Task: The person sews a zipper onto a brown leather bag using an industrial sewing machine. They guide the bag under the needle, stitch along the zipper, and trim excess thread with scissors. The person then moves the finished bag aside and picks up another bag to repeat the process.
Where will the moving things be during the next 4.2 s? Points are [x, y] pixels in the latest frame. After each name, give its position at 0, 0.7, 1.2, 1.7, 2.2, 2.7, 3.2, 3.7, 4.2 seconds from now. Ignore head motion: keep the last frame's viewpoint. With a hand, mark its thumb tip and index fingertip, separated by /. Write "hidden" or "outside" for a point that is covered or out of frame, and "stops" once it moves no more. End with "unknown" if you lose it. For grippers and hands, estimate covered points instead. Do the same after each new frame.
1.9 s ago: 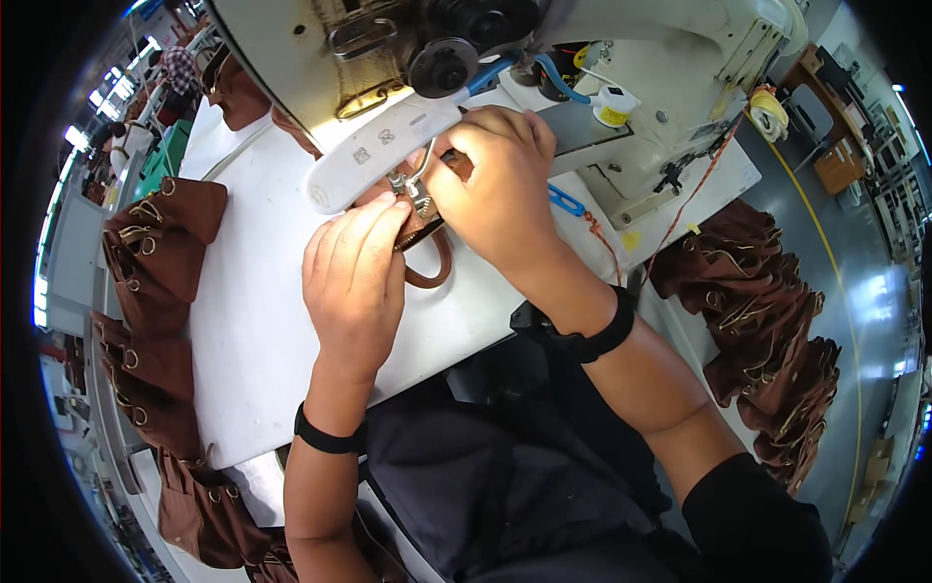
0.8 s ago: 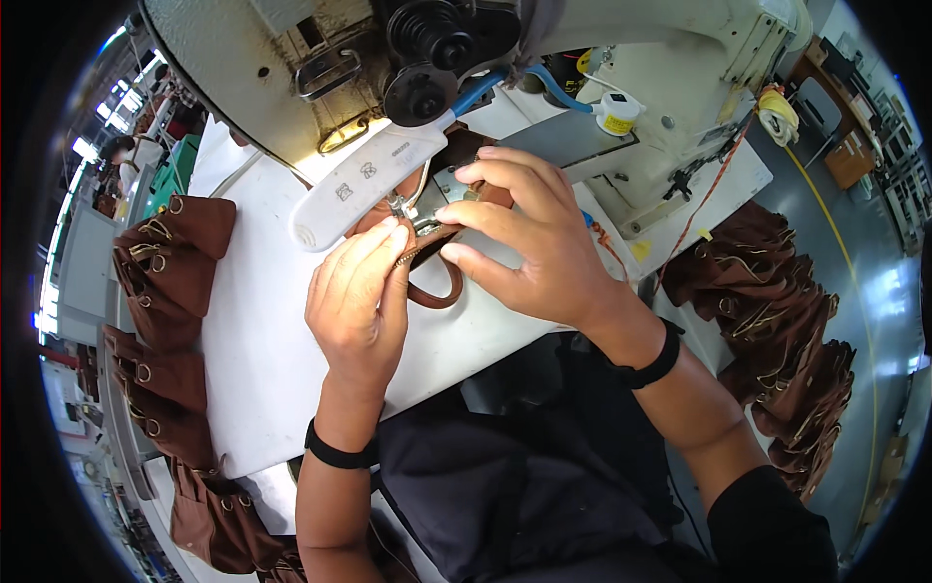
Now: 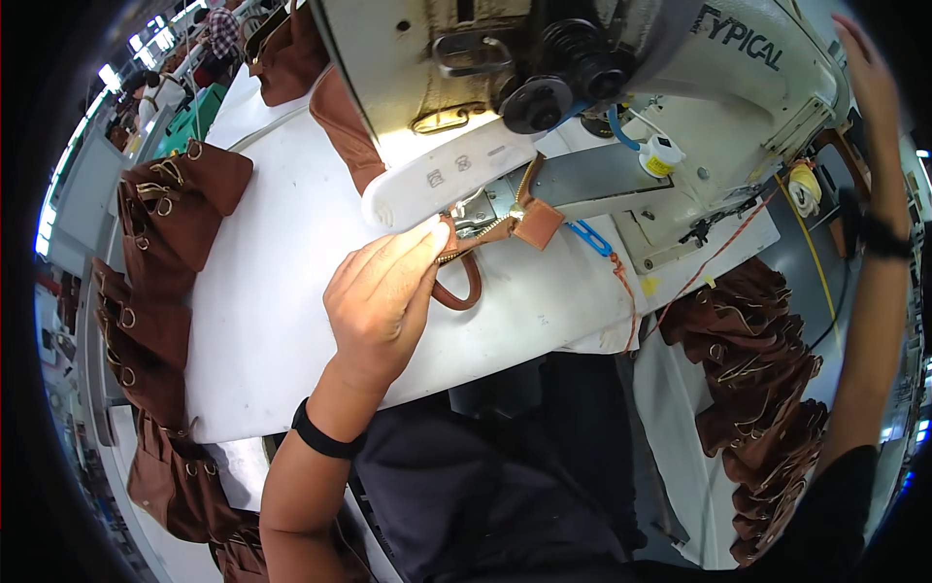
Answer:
brown leather handbag: [386, 168] [417, 232] [428, 211] [420, 217] [423, 210] [433, 222] [425, 210] [438, 223] [421, 229]
sewing machine handwheel: [836, 76] [818, 88] [831, 102] [830, 97] [830, 104] [829, 100] [829, 98] [828, 90] [824, 93]
left hand: [427, 261]/[437, 234] [413, 260]/[424, 233] [425, 253]/[437, 228] [418, 255]/[434, 228] [424, 252]/[435, 228] [427, 254]/[436, 233] [428, 251]/[436, 232] [425, 263]/[433, 235] [407, 237]/[419, 178]
right hand: [812, 20]/[813, 23] [824, 59]/[811, 63] [842, 98]/[821, 102] [832, 111]/[811, 107] [820, 118]/[812, 118] [836, 121]/[812, 113] [853, 126]/[833, 113] [825, 52]/[819, 61] [845, 76]/[832, 75]

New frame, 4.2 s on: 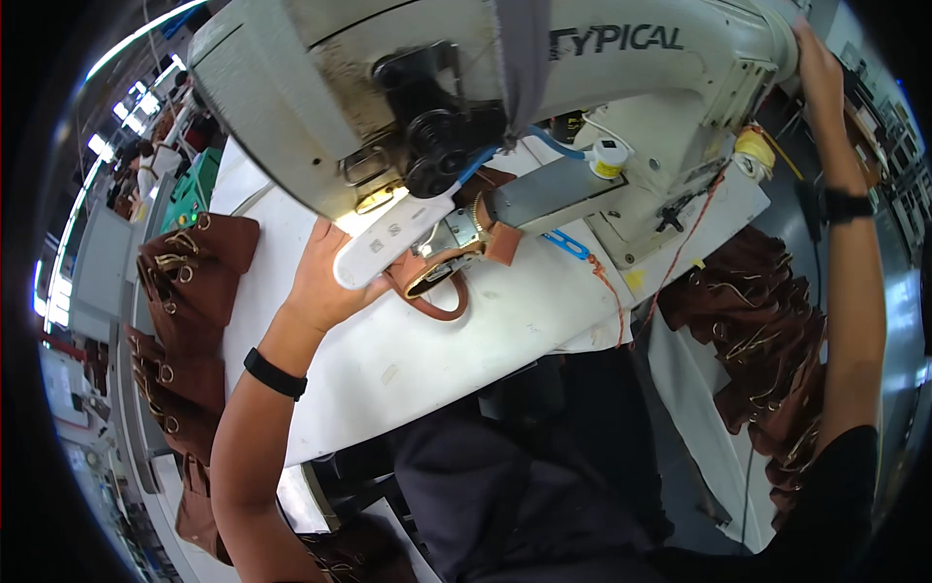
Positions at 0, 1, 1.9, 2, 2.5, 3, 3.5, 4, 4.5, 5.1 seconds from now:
brown leather handbag: [415, 262] [283, 311] [279, 332] [279, 328] [275, 326] [279, 325] [213, 333] [285, 373] [275, 379] [270, 378]
blue thread snips: [566, 243] [566, 243] [543, 246] [512, 293] [388, 302] [405, 295] [565, 274] [562, 275] [561, 279] [572, 269]
left hand: [404, 270]/[405, 219] [323, 336]/[325, 295] [308, 361]/[306, 326] [307, 362]/[307, 326] [307, 362]/[305, 327] [304, 364]/[303, 333] [217, 414]/[196, 404] [283, 480]/[223, 471] [233, 485]/[212, 462] [232, 472]/[218, 471]
right hand: [799, 24]/[788, 27] [786, 53]/[772, 54] [561, 252]/[550, 240] [530, 279]/[511, 282] [393, 305]/[413, 338] [411, 303]/[426, 329] [544, 281]/[560, 280] [546, 280]/[560, 282] [546, 280]/[559, 283] [562, 268]/[571, 277]

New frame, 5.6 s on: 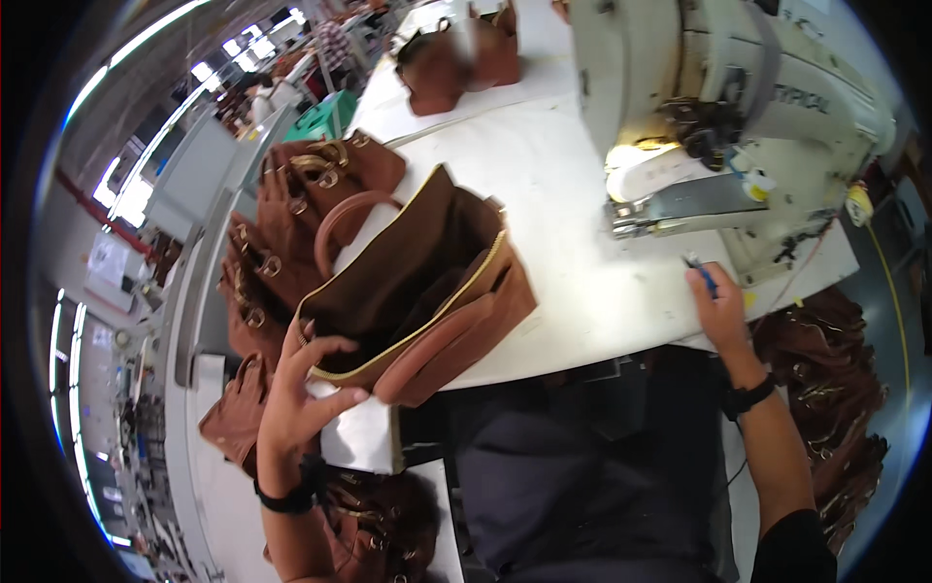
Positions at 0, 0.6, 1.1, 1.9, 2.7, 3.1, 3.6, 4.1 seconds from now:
brown leather handbag: [419, 291] [426, 298] [456, 183] [529, 33] [530, 53] stops
blue thread snips: [703, 275] [699, 277] [693, 287] [692, 307] [696, 292] [697, 285] [698, 282] [695, 277]
left hand: [357, 401]/[339, 358] [360, 357]/[364, 337] [399, 205]/[390, 234] [551, 49]/[512, 35] [459, 140]/[429, 101] [236, 218]/[211, 226] [267, 382]/[265, 377] [188, 371]/[183, 379]
right hand: [685, 275]/[691, 280] [683, 279]/[691, 283] [676, 288]/[686, 288] [669, 303]/[683, 296] [687, 295]/[693, 292] [689, 287]/[694, 286] [686, 284]/[690, 282] [680, 278]/[685, 281]

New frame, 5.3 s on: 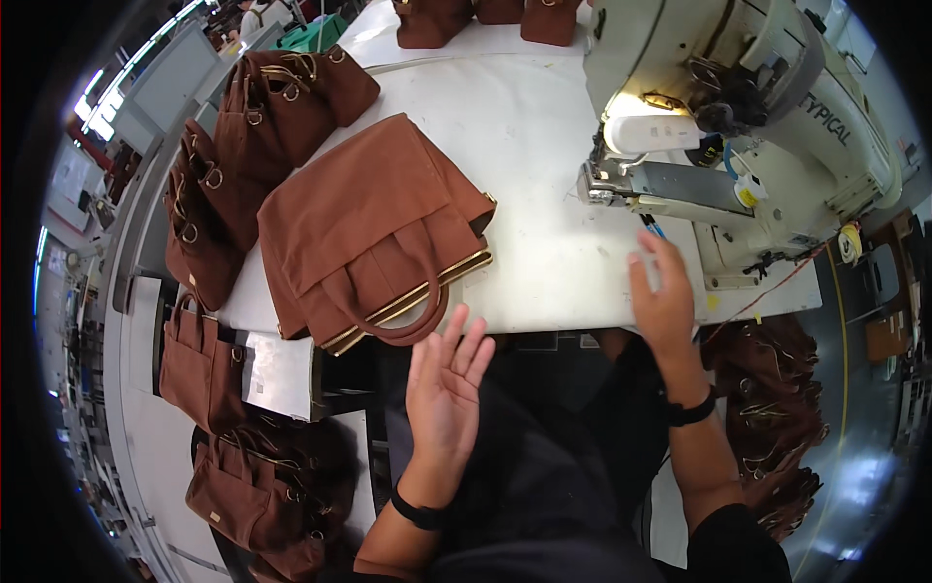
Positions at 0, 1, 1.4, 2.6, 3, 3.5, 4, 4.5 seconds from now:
brown leather handbag: [376, 233] [341, 280] [334, 279] [346, 273] [359, 269] [374, 219] [461, 147] [472, 133]
left hand: [427, 339]/[442, 314] [390, 358]/[411, 325] [347, 339]/[365, 317] [347, 322]/[379, 289] [380, 321]/[438, 315] [433, 192]/[457, 181] [556, 89]/[573, 87] [552, 88]/[571, 78]
right hand: [628, 262]/[634, 238] [437, 298]/[436, 311] [421, 341]/[429, 339] [500, 303]/[495, 297] [467, 305]/[445, 334] [488, 208]/[479, 240] [642, 198]/[644, 166] [628, 163]/[630, 146]

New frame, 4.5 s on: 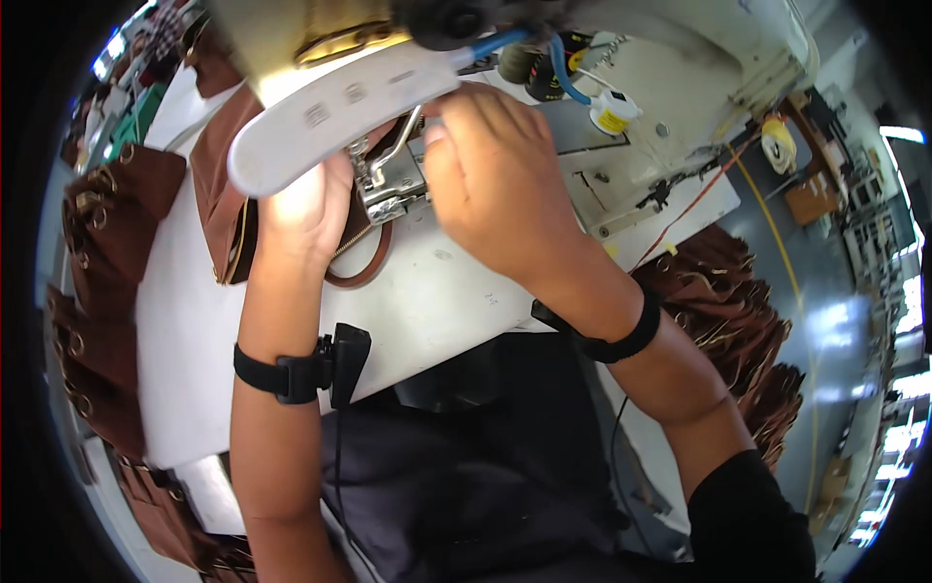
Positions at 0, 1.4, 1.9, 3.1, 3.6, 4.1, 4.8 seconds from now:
brown leather handbag: [255, 182] [263, 191] [249, 193] [250, 204] [244, 218] [262, 196] [257, 197]
left hand: [303, 92]/[333, 66] [294, 154]/[340, 112] [308, 176]/[326, 139] [327, 160]/[335, 143] [332, 164]/[330, 143] [343, 160]/[355, 134] [340, 169]/[352, 141]
right hand: [428, 143]/[428, 118] [391, 161]/[410, 154] [399, 156]/[413, 146] [831, 36]/[822, 32] [435, 137]/[436, 119] [382, 139]/[383, 125] [410, 131]/[428, 139]

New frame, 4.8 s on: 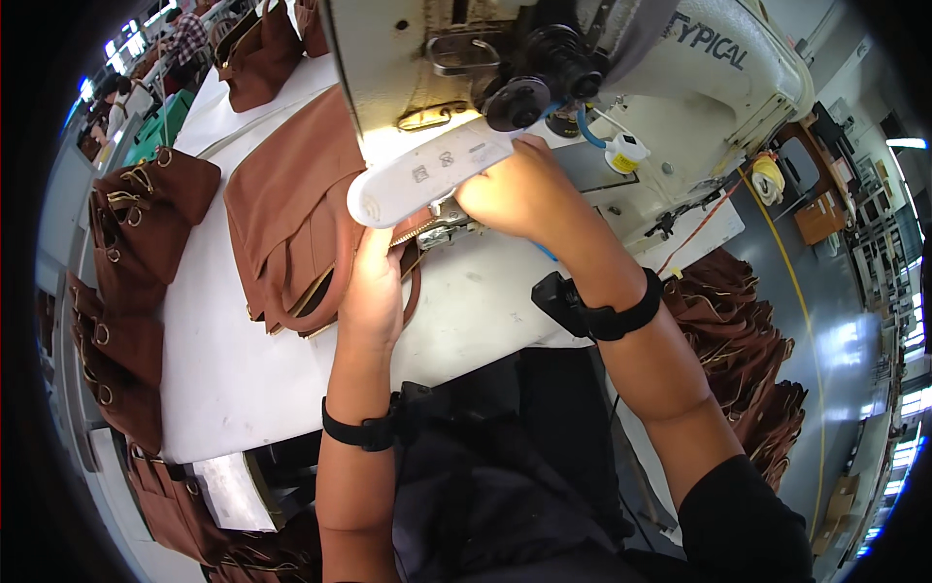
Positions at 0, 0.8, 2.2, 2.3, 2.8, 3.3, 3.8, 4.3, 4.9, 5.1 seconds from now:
brown leather handbag: [309, 216] [318, 236] [326, 234] [325, 237] [316, 229] [318, 221] [313, 220] [307, 216] [288, 197] [293, 199]
left hand: [390, 197]/[397, 171] [380, 213]/[399, 185] [363, 205]/[392, 178] [363, 203]/[397, 180] [370, 200]/[396, 181] [379, 225]/[408, 196] [388, 235]/[417, 219] [395, 252]/[415, 229] [421, 243]/[397, 244] [411, 243]/[396, 228]
right hand: [449, 166]/[463, 173] [453, 213]/[465, 200] [431, 157]/[442, 172] [438, 164]/[446, 178] [418, 172]/[425, 174] [434, 172]/[443, 175] [445, 175]/[456, 167] stops

